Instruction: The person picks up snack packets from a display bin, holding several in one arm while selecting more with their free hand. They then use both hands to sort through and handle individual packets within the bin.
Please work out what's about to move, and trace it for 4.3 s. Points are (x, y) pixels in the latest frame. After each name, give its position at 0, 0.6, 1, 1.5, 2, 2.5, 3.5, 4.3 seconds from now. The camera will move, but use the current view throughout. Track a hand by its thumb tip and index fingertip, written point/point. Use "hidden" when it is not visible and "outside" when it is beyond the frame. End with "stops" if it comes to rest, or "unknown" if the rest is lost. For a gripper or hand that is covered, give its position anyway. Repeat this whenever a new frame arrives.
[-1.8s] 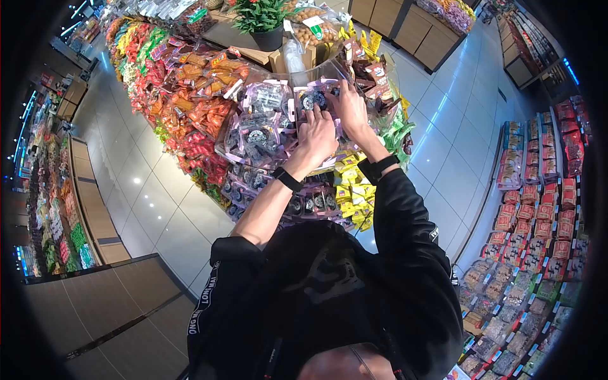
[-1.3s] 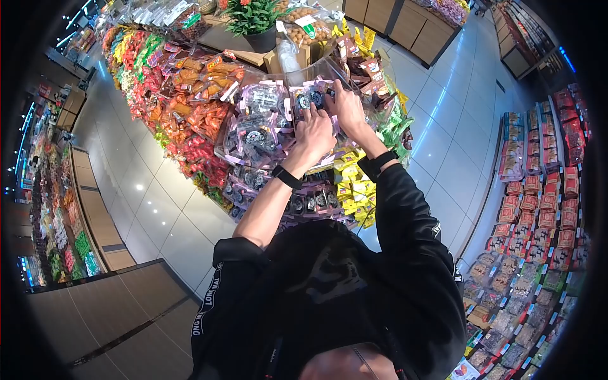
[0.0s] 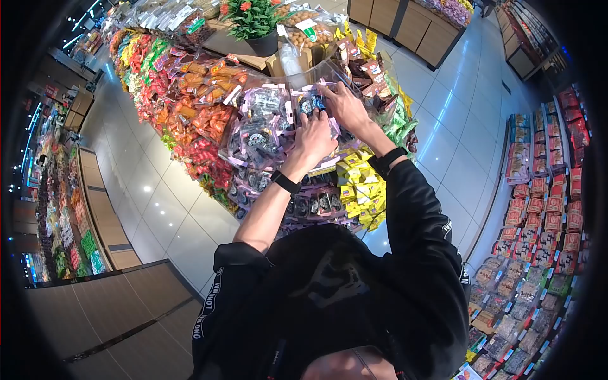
left hand: (333, 141)/(320, 114) (333, 141)/(318, 117) (331, 141)/(318, 117) (331, 140)/(315, 116) (331, 142)/(316, 117) (332, 141)/(316, 113) (331, 141)/(314, 112) (326, 173)/(318, 152)
right hand: (331, 103)/(322, 84) (330, 100)/(327, 85) (330, 101)/(329, 85) (314, 110)/(304, 91) (322, 94)/(319, 85) (335, 105)/(336, 90) (334, 100)/(332, 84) (353, 139)/(362, 127)

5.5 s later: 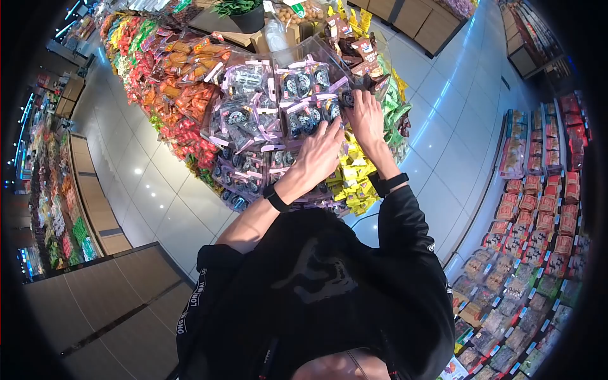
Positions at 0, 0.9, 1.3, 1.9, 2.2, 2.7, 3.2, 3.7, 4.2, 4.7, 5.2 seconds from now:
purple-edged dark snack packet: hidden hidden hidden (323, 141) (324, 155) (356, 107) (339, 113) stops
left hand: (334, 158)/(338, 130) (335, 157)/(337, 131) (334, 159)/(334, 132) (338, 146)/(330, 123) (339, 154)/(330, 134) (337, 134)/(342, 112) (333, 135)/(332, 118) (332, 136)/(329, 119) (331, 136)/(326, 121) (334, 138)/(343, 111) (333, 143)/(340, 114)
right hand: (348, 109)/(355, 94) (346, 113)/(355, 94) (350, 112)/(354, 96) (345, 147)/(346, 142) (330, 168)/(336, 149) (356, 113)/(367, 103) (347, 106)/(356, 99) (338, 106)/(348, 102) (344, 108)/(346, 106) (347, 112)/(352, 107) (352, 111)/(353, 95)

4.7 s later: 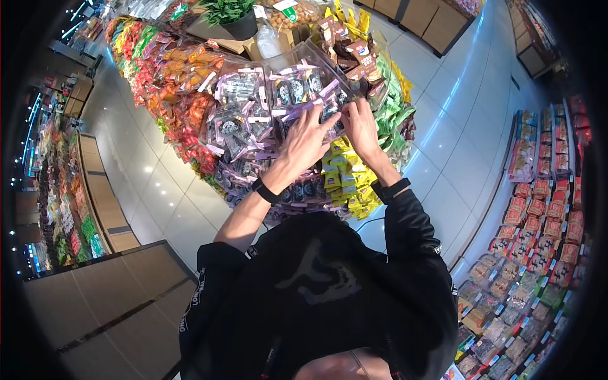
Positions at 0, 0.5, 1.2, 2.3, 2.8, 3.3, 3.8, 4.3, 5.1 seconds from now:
purple-edged dark snack packet: hidden hidden hidden hidden hidden (306, 123) (311, 120) (315, 119) (334, 114)
left hand: (327, 143)/(335, 116) (327, 148)/(334, 118) (324, 144)/(332, 115) (322, 145)/(335, 110) (322, 146)/(331, 111) (318, 119)/(311, 116) (311, 139)/(305, 118) (310, 142)/(303, 114) (327, 147)/(327, 122)
right hand: (342, 116)/(347, 111) (347, 114)/(348, 98) (347, 111)/(347, 98) (345, 110)/(349, 96) (344, 117)/(346, 104) (320, 131)/(323, 122) (315, 121)/(314, 104) (315, 117)/(318, 103) (351, 108)/(355, 97)

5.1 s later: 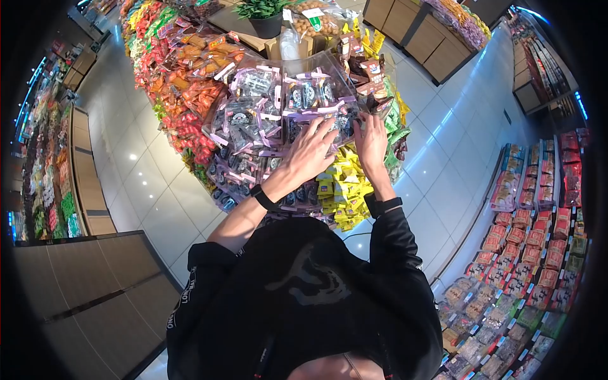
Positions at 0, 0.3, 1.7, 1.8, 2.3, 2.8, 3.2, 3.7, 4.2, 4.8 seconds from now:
left hand: (330, 156)/(334, 132) (330, 159)/(339, 134) (340, 149)/(349, 131) (338, 149)/(349, 131) (338, 148)/(347, 130) (336, 149)/(347, 130) (338, 150)/(345, 131) (339, 151)/(344, 132) (338, 151)/(344, 131) (338, 148)/(342, 125)

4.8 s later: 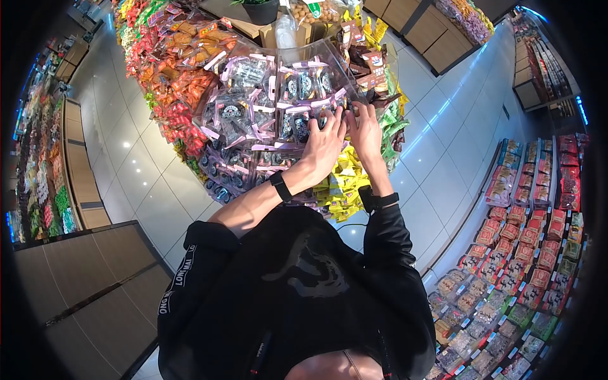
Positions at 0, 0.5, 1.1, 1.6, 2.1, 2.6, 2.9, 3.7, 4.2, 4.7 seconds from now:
purple-edged dark snack packet: hidden (335, 112) (339, 117) (308, 101) (297, 78) stops
purple-edged dark snack packet: hidden hidden hidden hidden hidden hidden hidden (220, 114) (257, 104) (272, 78)
purple-edged dark snack packet: hidden hidden hidden hidden hidden hidden (227, 116) (232, 121) (278, 114) (339, 80)
left hand: (336, 142)/(340, 118) (330, 143)/(336, 120) (344, 136)/(342, 118) (306, 89)/(307, 93) (310, 126)/(292, 102) (310, 129)/(298, 107) (277, 151)/(272, 139) (215, 117)/(210, 104) (258, 102)/(266, 100) (259, 68)/(272, 61)
right hand: (350, 114)/(356, 106) (342, 107)/(346, 102) (348, 110)/(350, 103) (309, 114)/(321, 102) (299, 79)/(308, 72) (302, 77)/(307, 72) (254, 95)/(261, 79) (232, 136)/(228, 95) (285, 136)/(271, 108) (337, 87)/(357, 67)

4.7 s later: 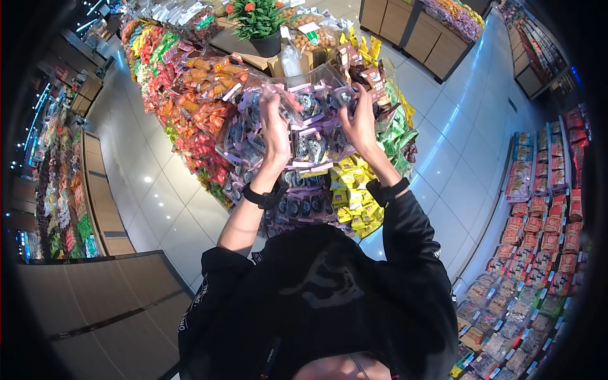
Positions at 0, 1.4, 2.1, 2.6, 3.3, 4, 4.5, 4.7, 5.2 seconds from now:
purple-edged dark snack packet: (283, 103) (303, 103) (300, 102) (300, 103) (298, 104) (299, 103) (299, 103) (299, 103) hidden
purple-edged dark snack packet: (342, 99) (331, 95) (322, 93) (320, 98) (319, 99) (320, 98) (324, 92) (323, 89) (335, 77)
left hand: (271, 94)/(281, 88) (318, 134)/(317, 112) (317, 131)/(312, 110) (310, 136)/(303, 114) (311, 134)/(307, 115) (316, 136)/(314, 109) (319, 132)/(317, 109) (322, 132)/(323, 107) (327, 121)/(323, 102)
right hand: (342, 105)/(356, 85) (326, 95)/(339, 82) (313, 98)/(327, 80) (310, 109)/(319, 88) (314, 111)/(322, 91) (335, 102)/(322, 83) (334, 85)/(324, 76) (333, 85)/(323, 77) (345, 69)/(339, 62)

